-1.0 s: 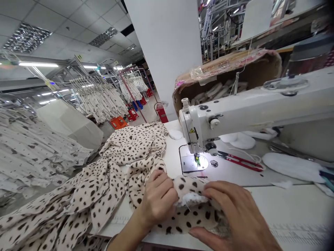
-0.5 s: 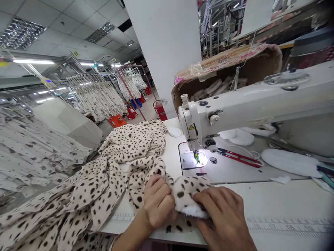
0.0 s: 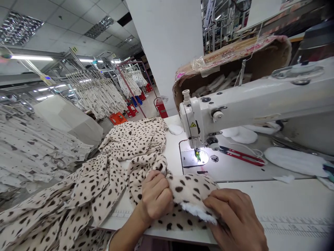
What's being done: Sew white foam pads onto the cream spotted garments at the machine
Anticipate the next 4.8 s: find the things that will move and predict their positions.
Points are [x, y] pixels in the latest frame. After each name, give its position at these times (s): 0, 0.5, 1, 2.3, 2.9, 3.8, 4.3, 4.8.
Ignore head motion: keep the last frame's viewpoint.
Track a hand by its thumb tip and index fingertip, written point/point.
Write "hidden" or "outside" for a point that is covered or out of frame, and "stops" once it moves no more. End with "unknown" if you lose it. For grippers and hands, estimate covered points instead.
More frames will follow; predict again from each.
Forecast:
cream spotted garment: [170, 195] [166, 207] [168, 204] [153, 210] [159, 226] [154, 203] [167, 208] [172, 218]
small white-rimmed spotted pad: [198, 211] [194, 193] [215, 178] [169, 163] [195, 178] [165, 141] [159, 151] [155, 159]
left hand: [167, 187]/[167, 206] [181, 177]/[183, 183] [190, 165]/[175, 181] [152, 155]/[148, 173] [186, 187]/[176, 176] [154, 144]/[156, 144] [158, 148]/[162, 142] [183, 196]/[191, 184]
right hand: [218, 207]/[206, 205] [206, 190]/[204, 175] [210, 174]/[215, 194] [192, 203]/[188, 189] [196, 180]/[188, 169] [167, 239]/[161, 238] [213, 222]/[203, 214] [219, 229]/[217, 214]

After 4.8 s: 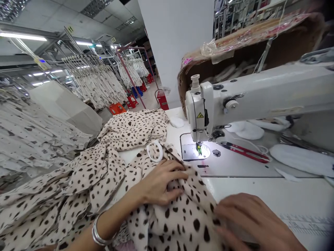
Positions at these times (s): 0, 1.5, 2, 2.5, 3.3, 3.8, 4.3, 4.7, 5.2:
cream spotted garment: [170, 209] [174, 183] [183, 170] [177, 187] [172, 182] [167, 178] [161, 173] stops
small white-rimmed spotted pad: [154, 151] [183, 137] [182, 142] stops
large white-rimmed spotted pad: [303, 159] [303, 159] [296, 154] [234, 168] [189, 163] [186, 163] [183, 165] [181, 167] [188, 166]
small white-rimmed spotted pad: [177, 121] [177, 121] [177, 121] [177, 121] [177, 121] [177, 121] [177, 121] [177, 121] [172, 115]
left hand: [181, 189]/[190, 177] [193, 154]/[195, 145] [190, 168]/[203, 169] [206, 166]/[206, 151] [186, 165]/[185, 165] [163, 138]/[168, 142] [126, 179]/[130, 178] [164, 121]/[166, 123] [175, 114]/[173, 113]
right hand: [217, 222]/[216, 208] [206, 204]/[203, 186] [304, 166]/[282, 154] [239, 161]/[231, 157] [208, 195]/[208, 209] unknown

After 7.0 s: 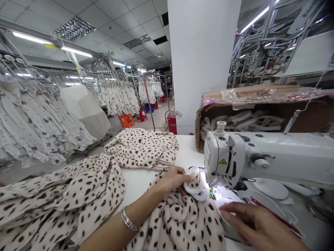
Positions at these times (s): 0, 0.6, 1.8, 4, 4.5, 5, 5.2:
small white-rimmed spotted pad: [194, 174] hidden hidden [192, 184] hidden hidden hidden
large white-rimmed spotted pad: [227, 201] [318, 222] stops
small white-rimmed spotted pad: [197, 187] [201, 196] [197, 190] [257, 214] [204, 207] [189, 181] [190, 181]
left hand: [196, 177]/[186, 179] [194, 188]/[190, 181] [196, 186]/[196, 181] [190, 188]/[194, 166] unknown
right hand: [220, 209]/[220, 214] [200, 198]/[203, 206] [198, 191]/[199, 195] [248, 217]/[250, 203] [210, 210]/[211, 211] [206, 217]/[197, 195] [204, 211]/[196, 187]

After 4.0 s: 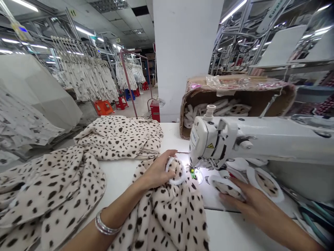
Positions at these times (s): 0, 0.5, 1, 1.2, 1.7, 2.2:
cream spotted garment: [167, 213] [165, 211] [162, 210] [164, 207] [162, 206] [160, 207]
small white-rimmed spotted pad: [227, 187] [188, 190] [174, 168] [175, 168] stops
right hand: [222, 191]/[223, 179] [194, 192]/[194, 192] [190, 198]/[182, 179] [188, 193]/[181, 173] [197, 181]/[178, 175] [194, 184]/[180, 181]

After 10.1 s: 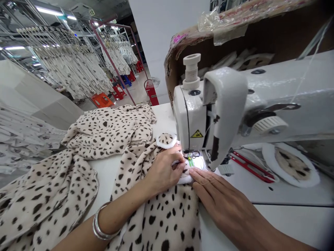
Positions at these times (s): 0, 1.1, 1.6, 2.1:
cream spotted garment: [159, 206] [148, 181] [148, 177] [148, 180]
small white-rimmed spotted pad: [187, 171] [180, 176] [183, 172] [185, 169]
left hand: [181, 162]/[183, 168] [184, 171]/[189, 172] [185, 175]/[192, 180] [187, 183]/[197, 179]
right hand: [208, 190]/[191, 183] [207, 201]/[194, 204] unknown

